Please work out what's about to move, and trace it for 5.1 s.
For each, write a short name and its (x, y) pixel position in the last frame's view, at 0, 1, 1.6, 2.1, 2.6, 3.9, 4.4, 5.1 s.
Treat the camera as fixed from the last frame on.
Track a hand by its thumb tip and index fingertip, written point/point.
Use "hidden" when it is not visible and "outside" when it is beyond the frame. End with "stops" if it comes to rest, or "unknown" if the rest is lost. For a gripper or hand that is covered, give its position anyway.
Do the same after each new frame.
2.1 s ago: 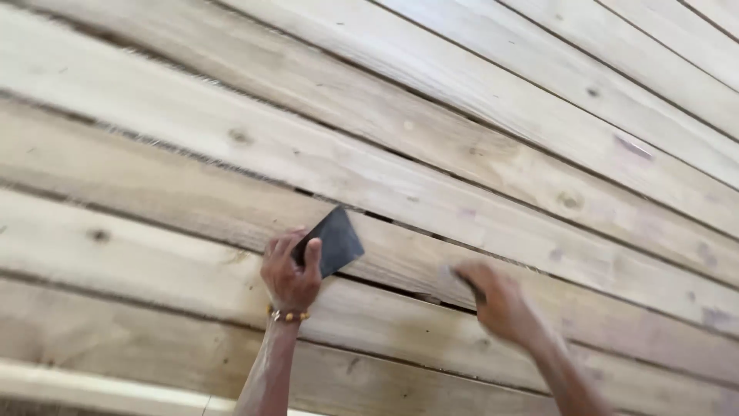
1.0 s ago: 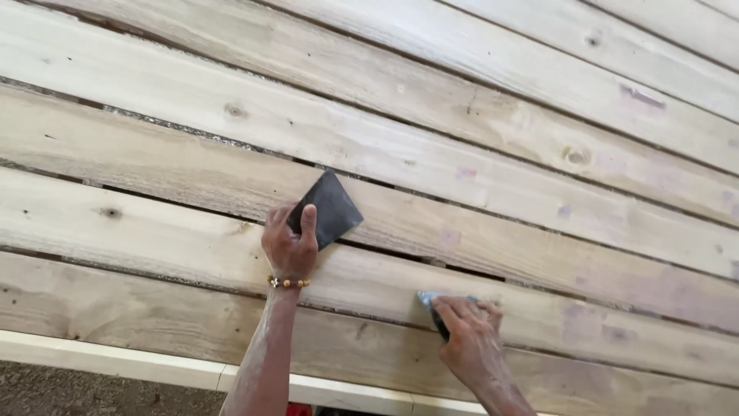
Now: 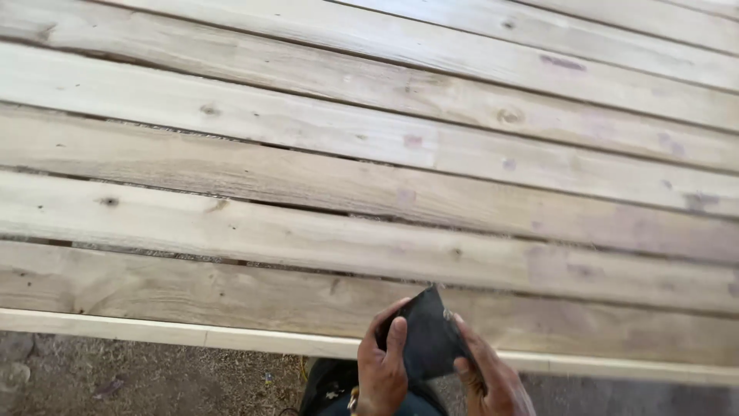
large black scraper blade: (423, 335) (307, 222) (298, 236) (313, 240) (410, 323) outside outside outside
small blue-gray putty scraper: (464, 350) (492, 290) (471, 252) (459, 262) (440, 367) (410, 334) (415, 365) outside
left hand: (394, 318)/(402, 304) (291, 207)/(292, 220) (288, 228)/(283, 225) (297, 231)/(307, 237) (392, 302)/(396, 295) outside outside outside
right hand: (456, 358)/(458, 319) (492, 290)/(494, 275) (469, 261)/(470, 244) (455, 277)/(451, 258) (442, 368)/(440, 333) (430, 347)/(407, 324) outside outside/(389, 411)

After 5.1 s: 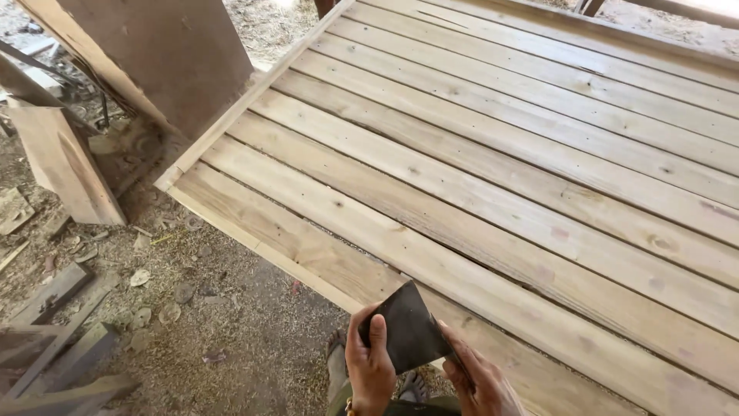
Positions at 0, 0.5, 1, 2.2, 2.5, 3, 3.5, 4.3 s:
large black scraper blade: (409, 328) (328, 260) (266, 257) (272, 266) (282, 270) (335, 264) (342, 225) (308, 234)
small blue-gray putty scraper: (455, 361) (395, 284) (391, 252) (366, 300) (366, 299) (351, 265) (372, 231) (393, 216)
left hand: (375, 317)/(379, 309) (320, 252)/(324, 247) (247, 246)/(257, 249) (250, 257)/(270, 264) (264, 260)/(281, 264) (320, 254)/(328, 259) (338, 215)/(345, 216) (296, 222)/(304, 233)
right hand: (446, 362)/(441, 325) (399, 323)/(367, 296) (395, 258)/(391, 250) (364, 321)/(359, 297) (367, 313)/(360, 296) (342, 268)/(351, 254) (382, 246)/(363, 225) (398, 223)/(395, 214)

